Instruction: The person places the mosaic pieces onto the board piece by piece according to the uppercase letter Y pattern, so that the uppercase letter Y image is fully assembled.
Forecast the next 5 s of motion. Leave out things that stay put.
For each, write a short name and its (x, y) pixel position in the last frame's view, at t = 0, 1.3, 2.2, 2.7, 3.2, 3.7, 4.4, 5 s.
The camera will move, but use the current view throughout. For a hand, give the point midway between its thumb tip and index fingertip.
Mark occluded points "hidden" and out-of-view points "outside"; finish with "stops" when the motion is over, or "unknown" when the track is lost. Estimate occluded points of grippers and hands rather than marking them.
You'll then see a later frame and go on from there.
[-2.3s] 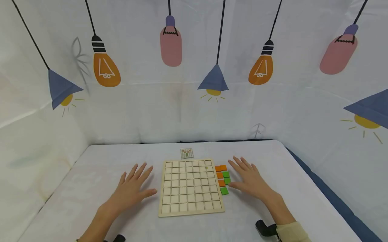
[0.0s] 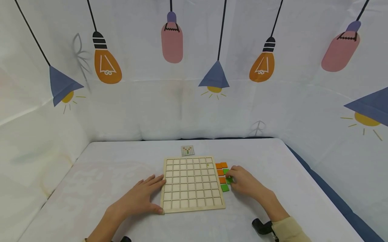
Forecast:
green square mosaic tile: (230, 180) (230, 180) (223, 177) (212, 177) (202, 180) (196, 183) (192, 190) (193, 193)
right hand: (230, 185) (232, 184) (226, 181) (215, 180) (204, 183) (198, 187) (194, 196) (195, 198)

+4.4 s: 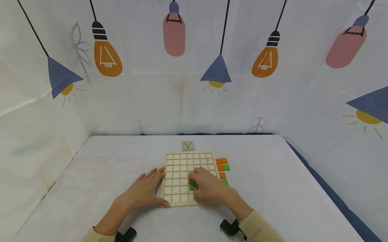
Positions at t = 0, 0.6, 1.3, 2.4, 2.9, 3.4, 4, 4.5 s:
right hand: (194, 191) (195, 193) (194, 192) (204, 184) (212, 181) (220, 180) (225, 183) (226, 185)

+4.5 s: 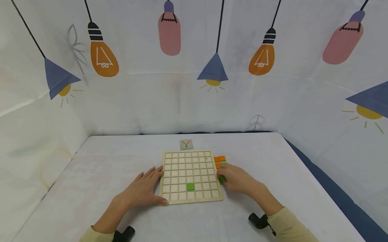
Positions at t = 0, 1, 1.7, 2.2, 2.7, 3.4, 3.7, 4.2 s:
green square mosaic tile: (222, 180) (222, 180) (221, 178) (217, 177) (211, 176) (206, 176) (203, 177) (196, 178)
right hand: (223, 183) (224, 185) (224, 183) (219, 181) (213, 180) (207, 180) (204, 180) (197, 182)

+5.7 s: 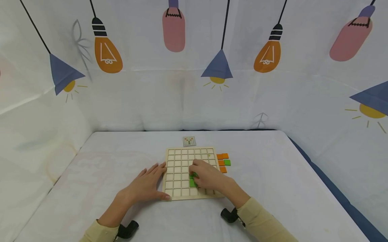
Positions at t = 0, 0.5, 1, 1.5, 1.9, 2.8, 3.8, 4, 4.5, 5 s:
right hand: (192, 179) (193, 179) (194, 178) (198, 176) (205, 173) (220, 165) (229, 167) stops

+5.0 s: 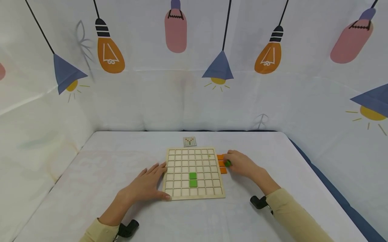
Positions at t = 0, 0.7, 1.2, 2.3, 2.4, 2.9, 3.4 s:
green square mosaic tile: (228, 163) (229, 163) (225, 162) (217, 164) (216, 164) (212, 164) (207, 165)
right hand: (228, 166) (229, 167) (226, 166) (217, 167) (217, 168) (213, 168) (208, 168)

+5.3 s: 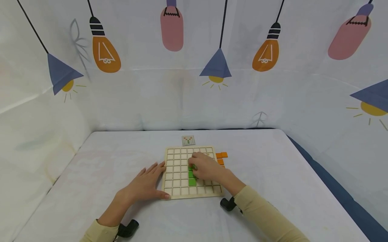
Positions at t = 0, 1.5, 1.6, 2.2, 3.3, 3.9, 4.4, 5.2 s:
right hand: (192, 171) (197, 171) (199, 170) (207, 167) (218, 168) (221, 171) (223, 173) (223, 173)

